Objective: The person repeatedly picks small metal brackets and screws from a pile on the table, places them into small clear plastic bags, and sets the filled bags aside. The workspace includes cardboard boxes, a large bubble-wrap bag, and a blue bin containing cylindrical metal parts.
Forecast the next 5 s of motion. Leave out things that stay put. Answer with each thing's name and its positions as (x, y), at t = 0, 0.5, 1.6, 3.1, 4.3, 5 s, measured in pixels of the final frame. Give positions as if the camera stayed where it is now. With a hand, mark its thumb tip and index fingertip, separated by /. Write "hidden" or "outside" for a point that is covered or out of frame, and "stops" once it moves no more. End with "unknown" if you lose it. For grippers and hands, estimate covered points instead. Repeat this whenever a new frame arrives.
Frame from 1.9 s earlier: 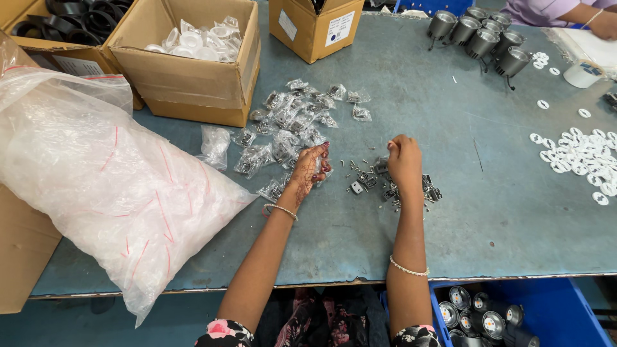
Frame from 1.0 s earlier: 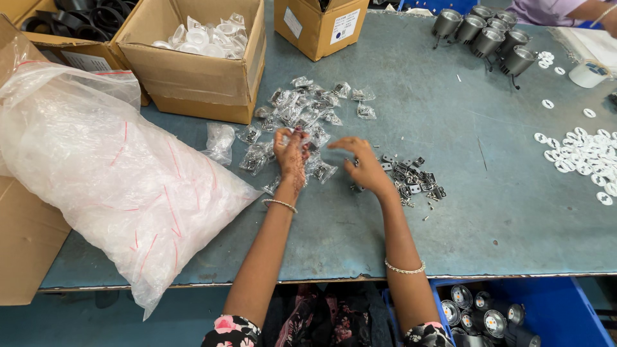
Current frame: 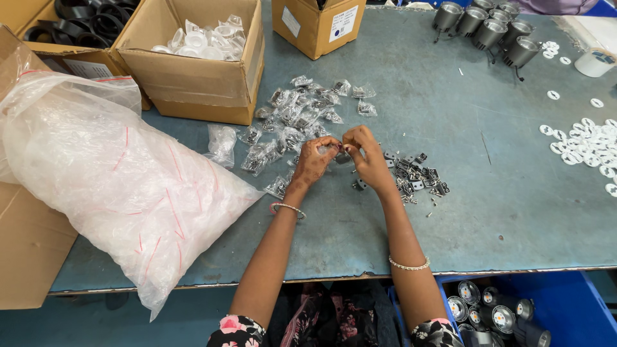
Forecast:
small clear bag of bracket and screws: (341, 155) (337, 145) (372, 147) (334, 160) hidden hidden
small clear bag of bracket and screws: hidden hidden hidden hidden (303, 160) (336, 151)
wad of crumpled empty plastic bags: (323, 150) (315, 148) (332, 154) (330, 161) hidden (313, 148)
left hand: (337, 147)/(339, 148) (327, 137)/(331, 141) (351, 151)/(356, 140) (335, 136)/(341, 146) (254, 122)/(266, 138) (330, 150)/(331, 152)
right hand: (348, 148)/(346, 143) (364, 130)/(364, 129) (382, 139)/(376, 140) (341, 155)/(338, 151) (322, 173)/(308, 155) (344, 147)/(341, 143)

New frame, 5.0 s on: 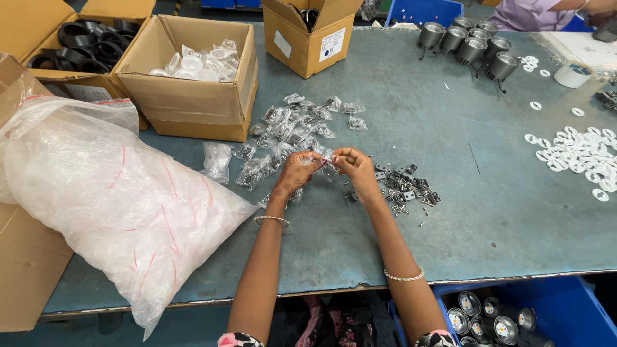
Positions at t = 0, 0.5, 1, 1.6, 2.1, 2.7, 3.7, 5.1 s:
small clear bag of bracket and screws: (329, 163) (333, 170) (334, 170) (355, 166) (363, 169) (359, 170) (350, 173) hidden
wad of crumpled empty plastic bags: (307, 161) (311, 159) (313, 160) (323, 168) (329, 172) (331, 172) (329, 170) (286, 149)
left hand: (323, 162)/(323, 164) (329, 159)/(327, 156) (327, 160)/(328, 162) (335, 166)/(335, 171) (342, 174)/(345, 170) (347, 177)/(341, 175) (343, 169)/(331, 176) (299, 139)/(301, 140)
right hand: (336, 159)/(333, 155) (334, 162)/(334, 162) (338, 164)/(338, 160) (373, 152)/(373, 155) (372, 163)/(369, 165) (371, 159)/(372, 160) (372, 162)/(372, 161) (311, 185)/(310, 178)

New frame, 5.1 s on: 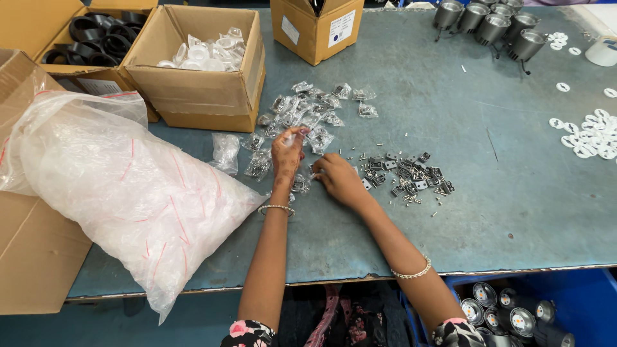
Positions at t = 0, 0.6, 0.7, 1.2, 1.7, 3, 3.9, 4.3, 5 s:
small clear bag of bracket and screws: (310, 176) (341, 153) (340, 155) (345, 163) (344, 160) (358, 163) (330, 156) (327, 149) hidden
wad of crumpled empty plastic bags: (291, 140) (317, 151) (321, 152) (327, 156) (323, 153) (339, 164) (322, 150) (319, 147) (297, 146)
left hand: (304, 129)/(306, 130) (335, 153)/(332, 151) (338, 157)/(335, 152) (340, 157)/(339, 153) (337, 151)/(341, 152) (353, 168)/(354, 156) (334, 139)/(335, 147) (334, 140)/(339, 138) (312, 142)/(316, 140)
right hand: (317, 176)/(316, 169) (357, 145)/(350, 145) (351, 147)/(345, 147) (347, 152)/(347, 151) (352, 153)/(350, 147) (375, 150)/(380, 144) (345, 158)/(337, 146) (334, 158)/(335, 145) (336, 159)/(331, 153)

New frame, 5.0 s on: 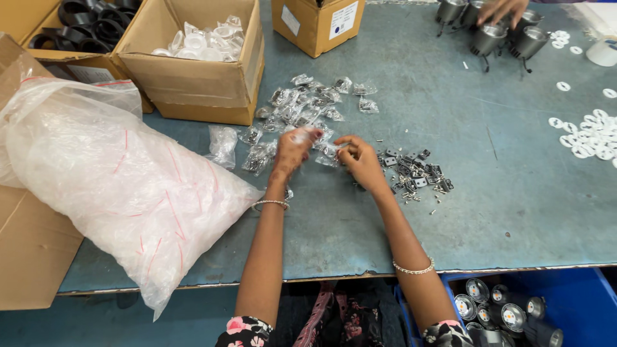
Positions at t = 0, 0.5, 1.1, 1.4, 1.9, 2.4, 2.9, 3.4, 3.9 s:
small clear bag of bracket and screws: (329, 154) (341, 153) (345, 155) (348, 153) (351, 144) (342, 142) (360, 147) (373, 145) (387, 126)
wad of crumpled empty plastic bags: (301, 138) (321, 146) (320, 148) (318, 144) (318, 141) (319, 139) (337, 150) stops
left hand: (316, 135)/(320, 133) (336, 153)/(335, 141) (337, 149)/(336, 148) (335, 144)/(336, 144) (335, 140)/(335, 139) (336, 137)/(336, 135) (352, 150)/(355, 144) (350, 149)/(356, 141) (353, 143)/(349, 146)
right hand: (340, 152)/(335, 146) (350, 148)/(348, 146) (353, 152)/(348, 144) (356, 141)/(354, 138) (382, 128)/(382, 129) (362, 135)/(345, 150) (366, 140)/(359, 140) (381, 140)/(380, 136) (396, 127)/(400, 123)

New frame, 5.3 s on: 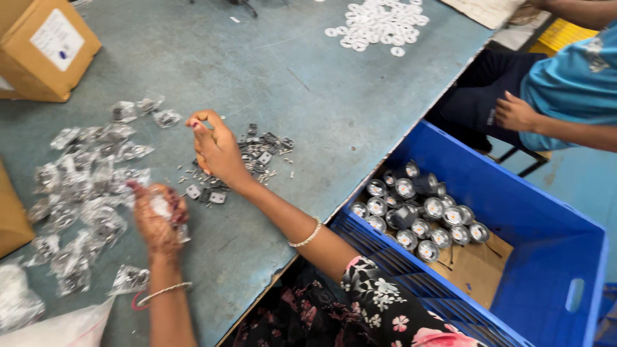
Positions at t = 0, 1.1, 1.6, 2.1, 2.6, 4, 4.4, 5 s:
pile of small filled plastic bags: (87, 181) (87, 181) (87, 181) (87, 181) (87, 181) (87, 181) (62, 211) (72, 221)
left hand: (128, 188)/(165, 199) (151, 192)/(163, 171) (118, 206)/(138, 164) (136, 195)/(166, 170) (109, 198)/(121, 170) (77, 218)/(116, 234) (63, 217)/(99, 234) (50, 229)/(88, 245)
right hand: (194, 121)/(189, 127) (143, 211)/(121, 204) (125, 225)/(129, 208) (133, 212)/(139, 208) (120, 206)/(104, 194) (111, 119)/(117, 94) (67, 179)/(64, 168) (187, 178)/(173, 159)

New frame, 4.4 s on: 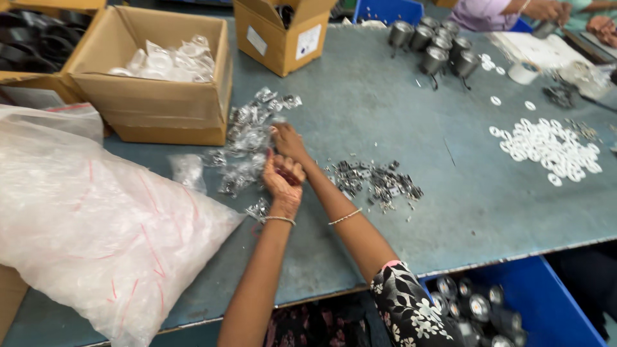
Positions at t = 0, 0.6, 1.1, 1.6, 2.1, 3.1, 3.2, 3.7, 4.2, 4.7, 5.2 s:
small clear bag of bracket and screws: hidden (300, 184) (303, 171) (327, 168) (326, 169) (353, 183) (354, 184) (350, 177) (346, 166) (305, 163) hidden
wad of crumpled empty plastic bags: hidden hidden (267, 161) (306, 167) (303, 167) (336, 185) (342, 187) (334, 183) (324, 175) (296, 159) (267, 154)
pile of metal brackets and screws: (376, 181) (392, 184) (399, 185) stops
left hand: (267, 148)/(276, 170) (258, 150)/(266, 173) (279, 146)/(285, 148) (325, 162)/(324, 159) (322, 160)/(323, 159) (350, 186)/(343, 178) (358, 194)/(350, 178) (347, 181)/(340, 184) (342, 167)/(336, 169) (300, 147)/(306, 144) (278, 141)/(275, 149)
right hand: (272, 126)/(272, 119) (344, 170)/(343, 152) (310, 165)/(305, 162) (332, 158)/(332, 157) (331, 164)/(329, 156) (362, 158)/(360, 159) (361, 160)/(359, 160) (362, 157)/(358, 157) (358, 161)/(355, 157) (315, 167)/(312, 157) (297, 197)/(294, 187)

